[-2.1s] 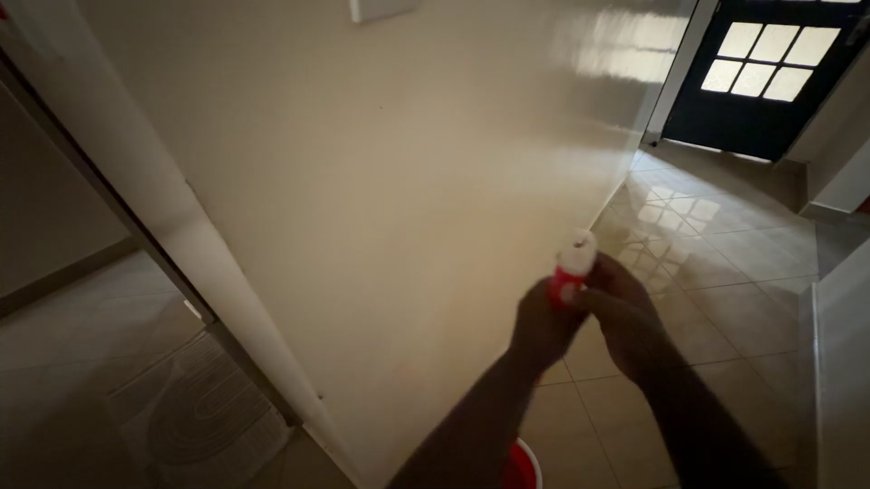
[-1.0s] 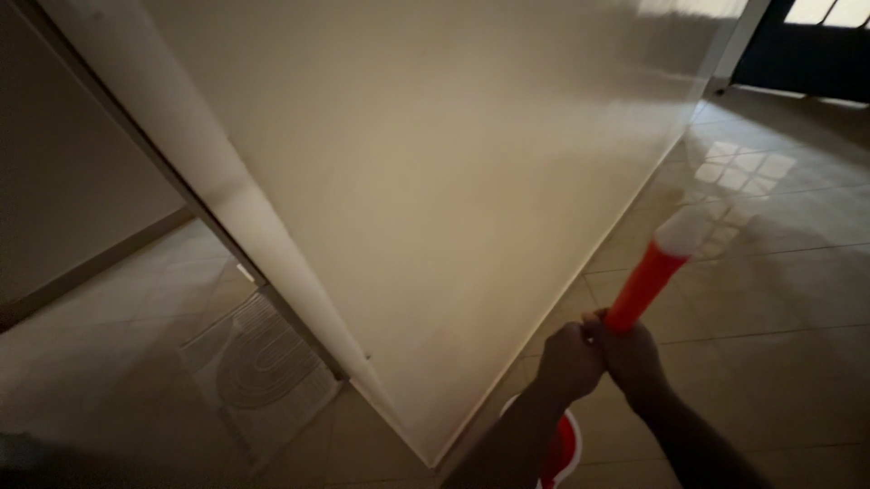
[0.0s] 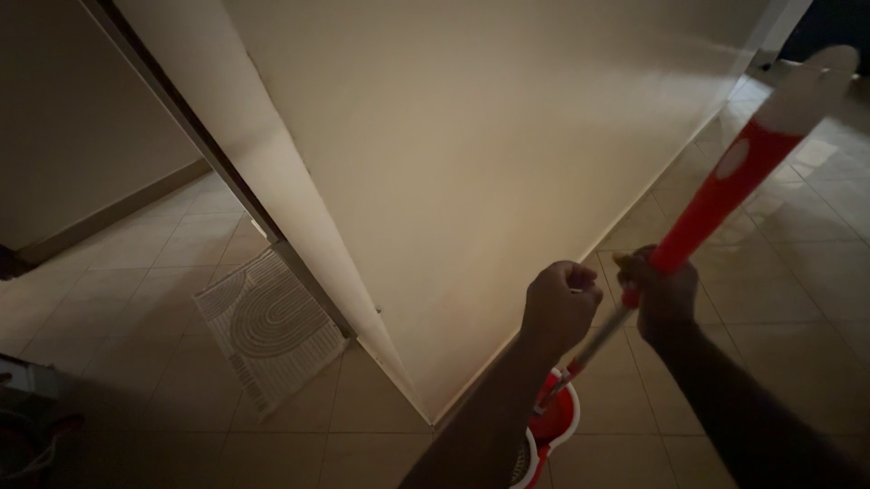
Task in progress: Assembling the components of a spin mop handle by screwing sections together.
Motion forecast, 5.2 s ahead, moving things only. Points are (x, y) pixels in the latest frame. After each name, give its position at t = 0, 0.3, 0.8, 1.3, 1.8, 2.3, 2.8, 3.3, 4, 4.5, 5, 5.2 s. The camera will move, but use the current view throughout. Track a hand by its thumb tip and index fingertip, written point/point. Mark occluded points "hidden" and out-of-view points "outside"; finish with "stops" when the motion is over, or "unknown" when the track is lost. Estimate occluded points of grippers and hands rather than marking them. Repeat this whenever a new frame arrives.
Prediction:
mop handle with red grip: (666, 261) (641, 268) (644, 239) (611, 282) (605, 278) (627, 264) (630, 264) (629, 257) (636, 251) (591, 325) (584, 330) (591, 331)
white plastic handle end cap: (807, 92) (755, 102) (777, 21) (661, 191) (631, 225) (655, 220) (668, 214) (665, 224) (669, 214) (652, 212) (656, 196) (681, 218)
left hand: (598, 290)/(590, 278) (604, 284)/(591, 272) (615, 312)/(602, 288) (634, 303)/(611, 258) (639, 276)/(623, 268) (640, 273)/(642, 252) (637, 272)/(613, 221) (678, 255)/(666, 224) (699, 232)/(673, 205) (709, 213)/(679, 232) (708, 189)/(675, 217) (740, 231)/(713, 251)
right hand: (623, 257)/(637, 269) (597, 272)/(608, 276) (599, 251)/(610, 260) (589, 296)/(575, 285) (634, 268)/(632, 227) (609, 271)/(617, 231) (625, 258)/(644, 229) (630, 258)/(643, 229) (684, 253)/(645, 228) (617, 274)/(630, 248) (612, 280)/(632, 249) (609, 272)/(628, 242)

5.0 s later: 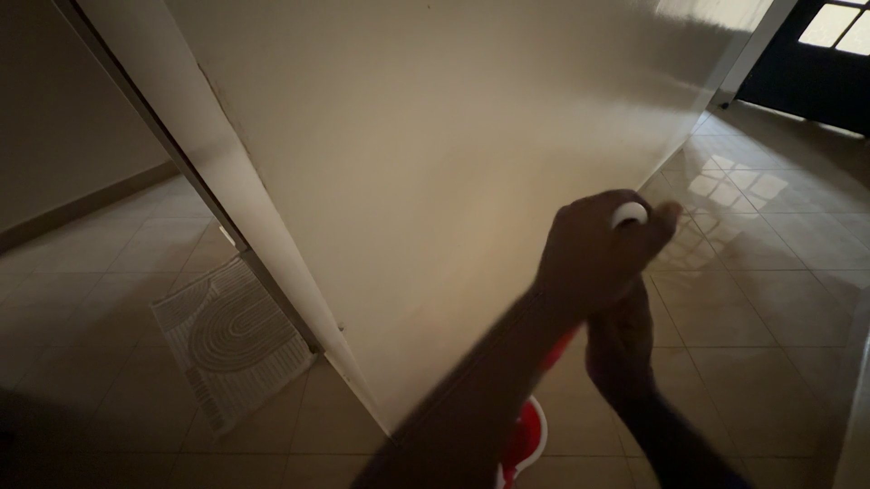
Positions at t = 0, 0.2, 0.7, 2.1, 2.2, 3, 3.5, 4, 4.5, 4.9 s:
mop handle with red grip: (560, 348) (567, 349) hidden (544, 367) (542, 371) (544, 368) (545, 365) (540, 368) (548, 352) (499, 469)
white plastic handle end cap: (629, 216) (654, 239) (657, 174) (637, 229) (633, 231) (649, 218) (633, 206) (594, 201) (600, 223) (565, 229)
left hand: (679, 211)/(648, 237) (708, 253)/(684, 271) (718, 152)/(672, 207) (629, 270)/(622, 272) (621, 264)/(622, 274) (601, 251)/(608, 264) (634, 242)/(610, 274) (613, 237)/(603, 257) (550, 217)/(567, 233) (582, 236)/(593, 257)
right hand: (589, 297)/(608, 267) (586, 289)/(605, 260) (564, 289)/(579, 263) (690, 195)/(633, 191) (680, 198)/(620, 193) (611, 244)/(635, 206) (629, 232)/(612, 224) (612, 239)/(610, 216) (635, 237)/(629, 210) (598, 248)/(603, 226)

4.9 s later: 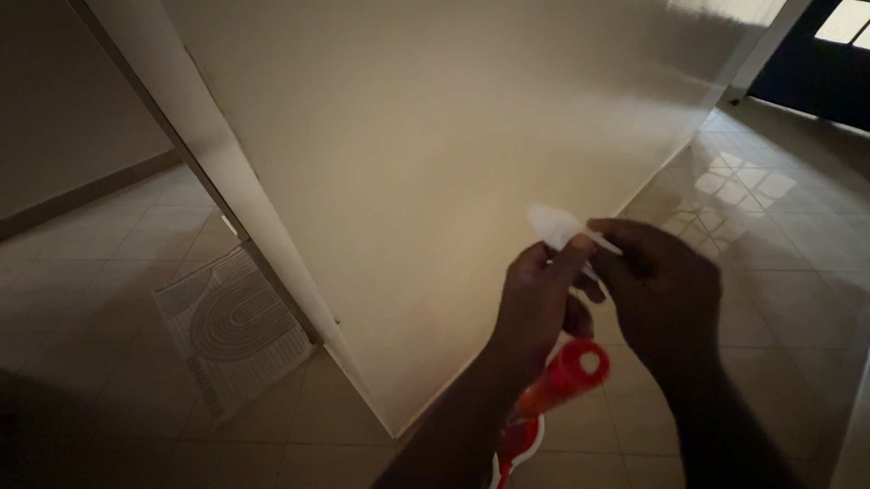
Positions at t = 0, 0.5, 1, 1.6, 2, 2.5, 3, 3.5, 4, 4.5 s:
white plastic handle end cap: (564, 231) (557, 225) (590, 228) (601, 237) (588, 236) (565, 249) (604, 264) (582, 271) (594, 264) (595, 258)
left hand: (580, 238)/(591, 259) (565, 240)/(582, 253) (589, 239)/(611, 271) (640, 248)/(642, 278) (611, 235)/(615, 276) (599, 246)/(617, 242) (623, 274)/(598, 252) (566, 235)/(583, 258) (632, 253)/(626, 260) (611, 271)/(599, 265)
right hand: (596, 250)/(602, 228) (590, 252)/(585, 226) (593, 273)/(587, 225) (621, 232)/(605, 219) (607, 225)/(593, 222) (616, 231)/(579, 234) (623, 253)/(604, 253) (597, 242)/(577, 246) (645, 265)/(577, 236) (637, 237)/(602, 224)

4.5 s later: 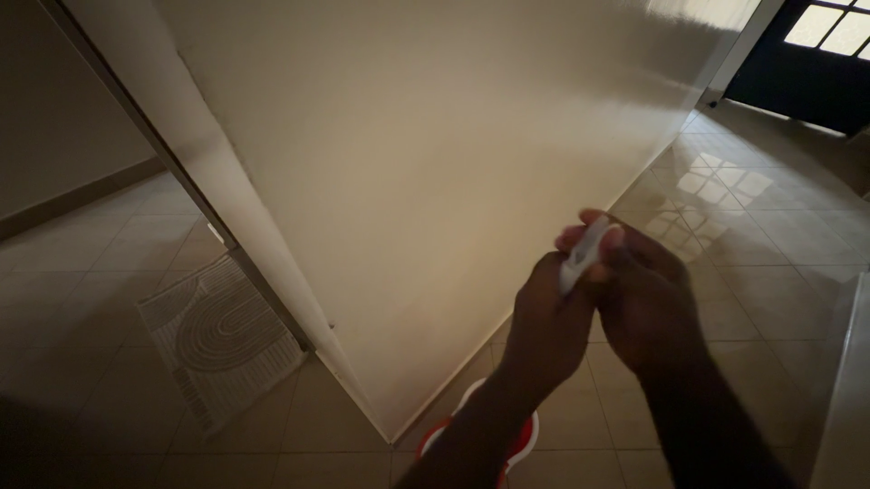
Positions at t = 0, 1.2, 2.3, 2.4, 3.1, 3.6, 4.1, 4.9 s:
white plastic handle end cap: (583, 255) (591, 274) (579, 255) (575, 250) (557, 257) (554, 254) (554, 256) (578, 251)
left hand: (599, 268)/(588, 262) (615, 293)/(588, 247) (593, 268)/(563, 252) (578, 258)/(552, 246) (556, 245)/(550, 235) (553, 237)/(549, 248) (547, 229)/(547, 242) (554, 349)/(534, 348)
right hand: (624, 234)/(590, 221) (631, 230)/(586, 244) (647, 228)/(594, 230) (645, 229)/(595, 221) (573, 270)/(547, 250) (560, 273)/(541, 251) (548, 276)/(540, 244) (537, 284)/(545, 242)

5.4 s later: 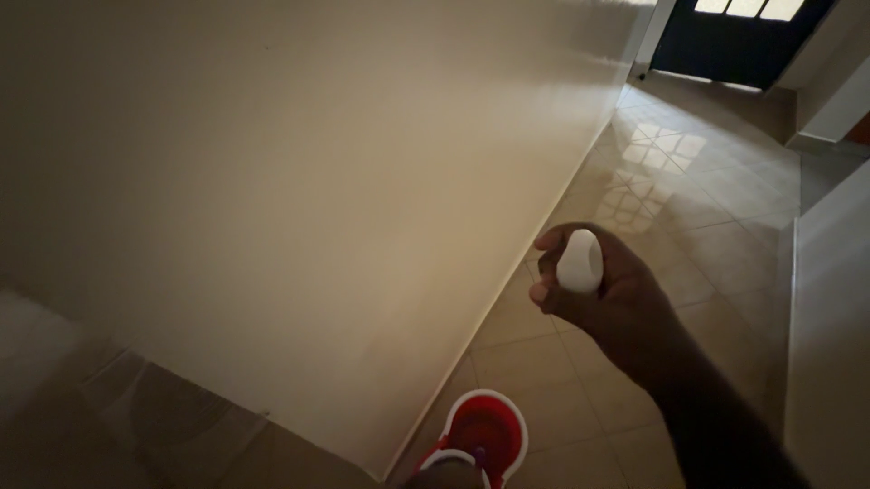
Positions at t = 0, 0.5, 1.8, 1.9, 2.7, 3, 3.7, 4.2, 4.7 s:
mop handle with red grip: hidden hidden (530, 306) (536, 293) (544, 293) (544, 300) (541, 305) (549, 299) (550, 308)
white plastic handle end cap: (580, 262) (575, 264) (613, 242) (619, 234) (590, 229) (595, 217) (588, 234) (574, 245) (577, 265)
right hand: (537, 296)/(542, 255) (538, 295)/(538, 258) (622, 221)/(594, 213) (648, 211)/(606, 205) (568, 230)/(569, 214) (583, 209)/(575, 203) (538, 260)/(561, 228) (551, 254)/(557, 223) (581, 291)/(578, 281)

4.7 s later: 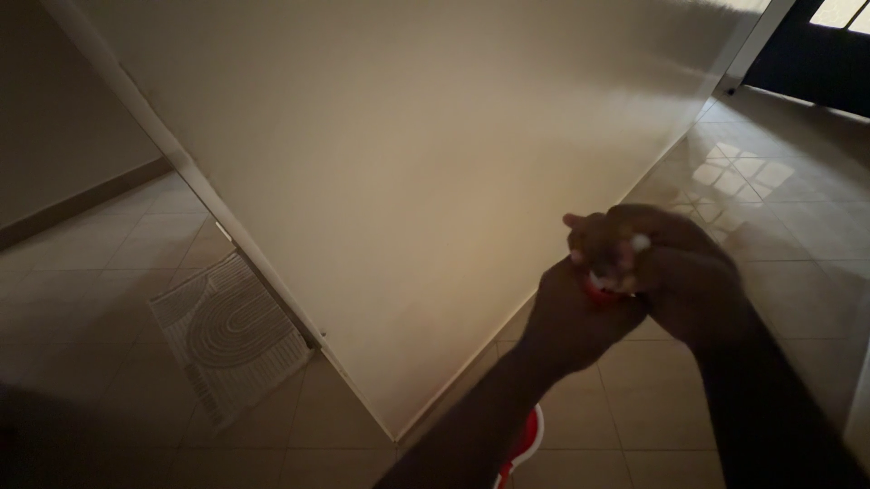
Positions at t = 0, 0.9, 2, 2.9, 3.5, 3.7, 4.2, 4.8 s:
mop handle with red grip: (595, 293) (591, 273) (587, 315) (556, 353) (596, 287) (588, 306) (562, 326) (631, 298)
white plastic handle end cap: (633, 250) (603, 257) (627, 243) (608, 264) (676, 164) (663, 212) (611, 235) (820, 132)
left hand: (649, 301)/(639, 266) (632, 275)/(621, 251) (620, 324)/(608, 303) (590, 342)/(588, 330) (613, 306)/(592, 294) (597, 327)/(586, 310) (573, 343)/(563, 330) (563, 359)/(557, 332)
right hand: (634, 276)/(632, 265) (572, 196)/(569, 212) (578, 258)/(572, 256) (557, 296)/(560, 286) (603, 205)/(636, 197) (587, 265)/(597, 261) (547, 287)/(564, 287) (639, 229)/(646, 241)

